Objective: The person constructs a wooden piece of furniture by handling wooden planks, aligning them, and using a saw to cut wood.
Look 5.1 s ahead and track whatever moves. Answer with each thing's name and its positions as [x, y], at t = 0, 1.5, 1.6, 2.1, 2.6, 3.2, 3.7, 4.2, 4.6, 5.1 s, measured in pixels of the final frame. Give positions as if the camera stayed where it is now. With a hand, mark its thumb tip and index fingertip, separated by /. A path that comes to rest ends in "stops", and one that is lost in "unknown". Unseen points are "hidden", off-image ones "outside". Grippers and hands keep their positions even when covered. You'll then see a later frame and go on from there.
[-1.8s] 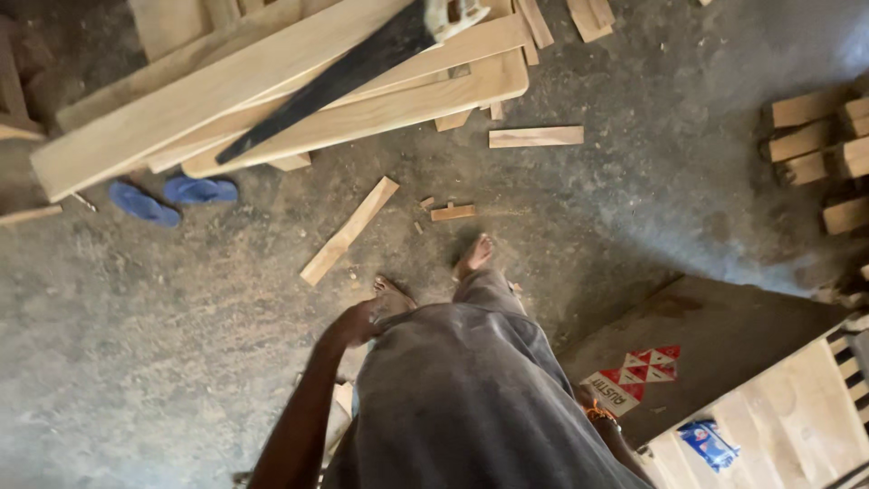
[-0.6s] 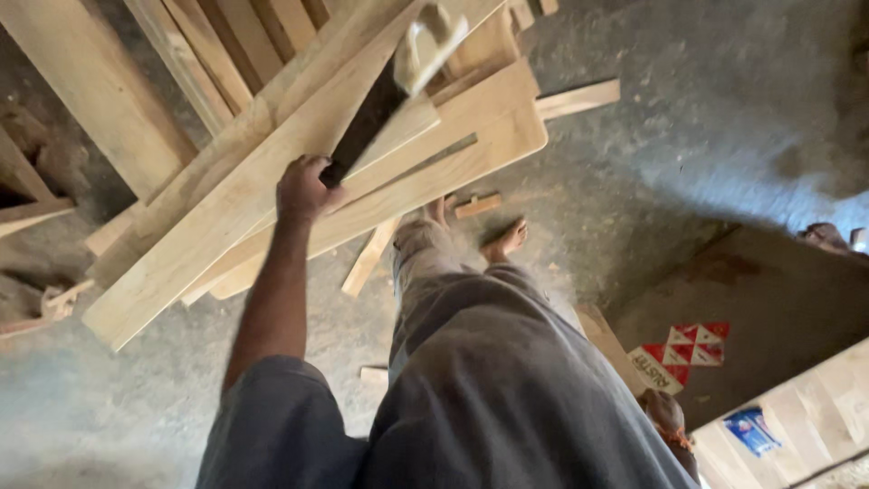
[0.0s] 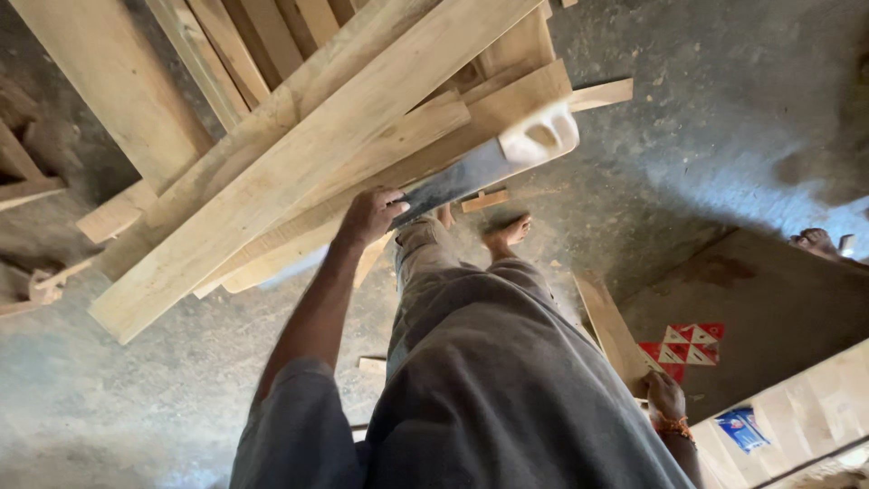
hand saw with dark blade: [441, 186] outside outside [239, 1] stops
short narrow wooden plank: [614, 333] hidden hidden [606, 323] [603, 296] [600, 291] [603, 290] [602, 289] [600, 286] [617, 256]
long pale wooden plank: [319, 163] [319, 163] [319, 163] [373, 110] [353, 126] [359, 111] [320, 96] [288, 99] stops
wide pale plank with small dark holes: hidden hidden hidden hidden hidden hidden [399, 112] [399, 112] [406, 113] [401, 138]
left hand: [411, 204]/[406, 196] outside outside [397, 160]/[371, 104] [347, 198]/[298, 138] [319, 177]/[280, 123] [287, 123]/[261, 110] [335, 153]/[325, 148] [340, 150]/[337, 156] [361, 174]/[342, 158]

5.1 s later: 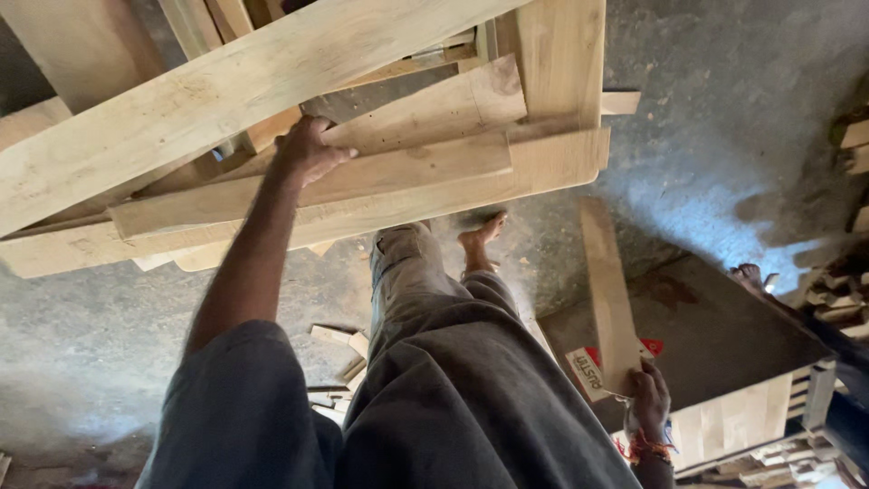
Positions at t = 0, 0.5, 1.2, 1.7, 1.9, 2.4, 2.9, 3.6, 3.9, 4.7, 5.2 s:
short narrow wooden plank: [610, 296] [657, 273] [582, 72] [569, 112] stops
wide pale plank with small dark holes: [407, 122] [394, 129] [372, 127] [343, 137] [354, 130] [357, 132] [353, 112] [520, 134] [478, 148] [619, 423] [737, 458]
medium narrow pale plank: [319, 183] [319, 183] [319, 183] [271, 206] [279, 208] [292, 235] [305, 227] [321, 219] [321, 219] [321, 219] hidden
left hand: [355, 155]/[334, 130] [360, 163]/[330, 123] [330, 227]/[271, 166] [315, 215]/[301, 161] [322, 228]/[310, 165] [317, 221]/[307, 184] [316, 234]/[306, 195] [323, 240]/[295, 181] [329, 204]/[276, 153] [688, 432]/[685, 413] outside/[828, 473]
right hand: [639, 365]/[637, 348] [631, 373]/[644, 365] [585, 183]/[593, 167] [472, 116]/[471, 68] [430, 120]/[420, 65] [423, 109]/[419, 62] [446, 63]/[455, 33] [737, 174]/[738, 184] [692, 298]/[713, 288] [553, 483]/[562, 472] [593, 464]/[590, 452]

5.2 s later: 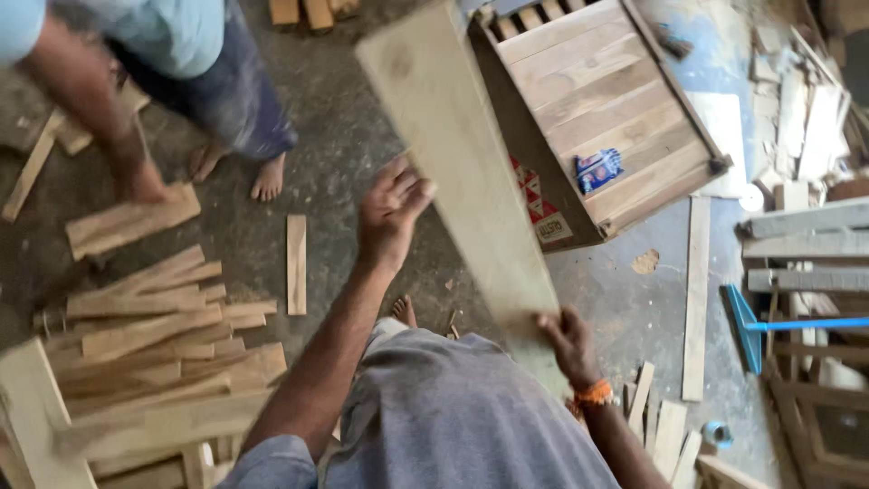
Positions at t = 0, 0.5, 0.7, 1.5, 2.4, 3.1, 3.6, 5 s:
wide pale plank with small dark holes: [475, 197] [607, 96] [593, 88] [526, 65] [515, 69] [514, 69] [510, 65] [508, 63]
left hand: [430, 191]/[419, 162] [515, 250]/[489, 175] [482, 210]/[463, 137] [447, 124]/[441, 77] [442, 123]/[435, 78] [443, 121]/[438, 76] [441, 115]/[438, 70] [440, 114]/[439, 69]
right hand: [542, 317]/[544, 307] [601, 142]/[594, 149] [559, 133]/[555, 135] [531, 54]/[532, 65] [532, 56]/[535, 72] [537, 51]/[538, 71] [540, 46]/[536, 70] [542, 39]/[537, 62]

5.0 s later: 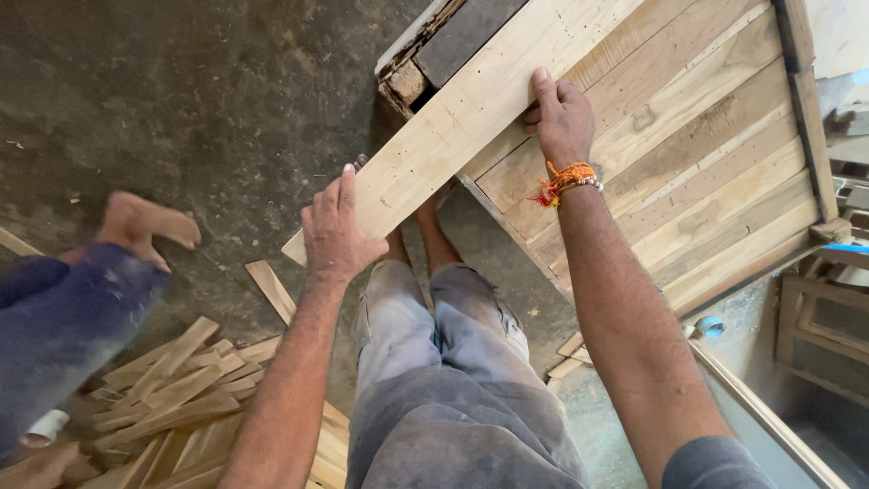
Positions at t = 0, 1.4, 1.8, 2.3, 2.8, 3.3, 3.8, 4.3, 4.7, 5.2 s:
wide pale plank with small dark holes: [471, 103] [471, 102] [470, 102] [468, 108] [468, 111] stops
left hand: [376, 239]/[347, 167] [378, 237]/[347, 166] [378, 236]/[345, 166] [376, 241]/[344, 169] [375, 244]/[344, 170] [373, 245]/[345, 173] [374, 244]/[343, 174] [376, 245]/[343, 175] [386, 245]/[343, 173] [429, 208]/[394, 117]

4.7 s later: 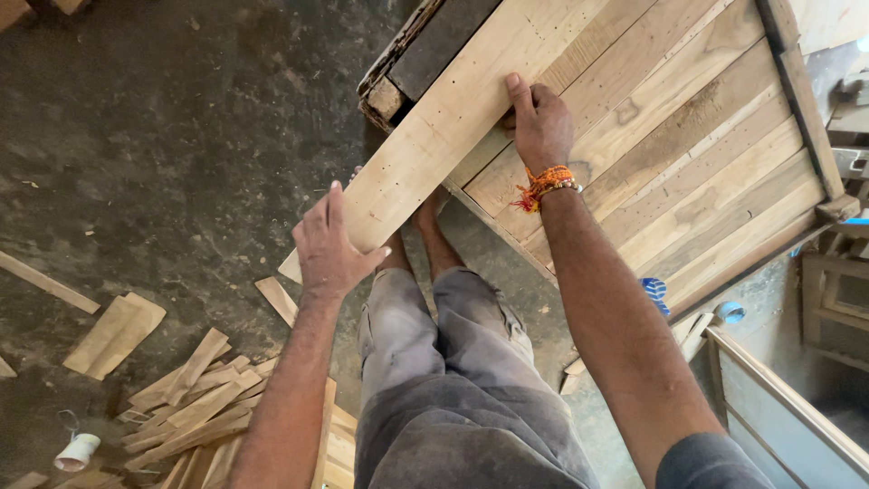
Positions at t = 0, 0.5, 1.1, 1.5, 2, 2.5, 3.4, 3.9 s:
wide pale plank with small dark holes: [449, 120] [451, 116] [454, 119] [468, 125] [442, 125] [436, 121] [465, 136] [438, 124]
left hand: [384, 250]/[334, 182] [423, 211]/[379, 123] [427, 209]/[387, 124] [432, 217]/[395, 139] [411, 216]/[373, 132] [408, 216]/[370, 131] [428, 235]/[396, 169] [409, 209]/[369, 128]
right hand: [507, 68]/[511, 107] [501, 63]/[508, 104] [508, 58]/[509, 97] [516, 77]/[515, 111] [498, 68]/[499, 105] [474, 93]/[478, 118] [387, 167]/[399, 123] [529, 93]/[576, 60]

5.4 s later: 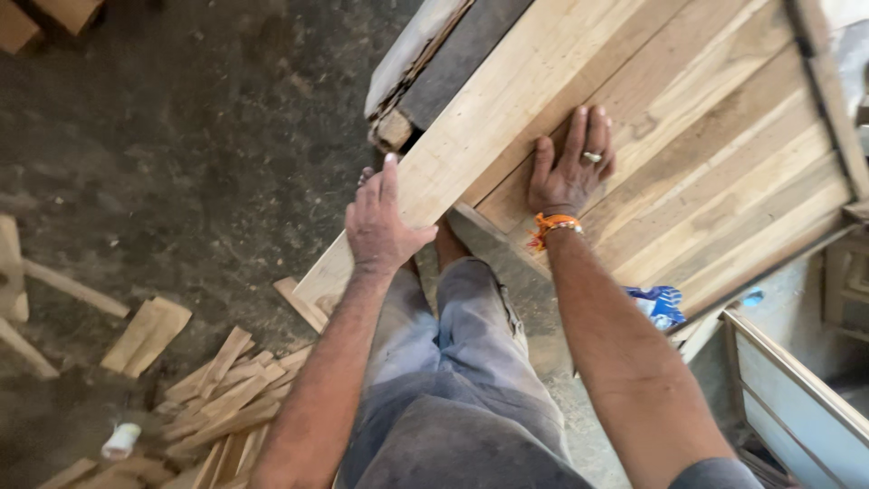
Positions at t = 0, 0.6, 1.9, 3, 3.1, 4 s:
wide pale plank with small dark holes: [462, 132] [468, 116] [464, 133] [463, 138] [464, 138] [442, 116]
left hand: [431, 229]/[388, 157] [430, 224]/[384, 152] [433, 225]/[389, 155] [432, 228]/[388, 159] [431, 230]/[388, 159] [412, 216]/[361, 143]

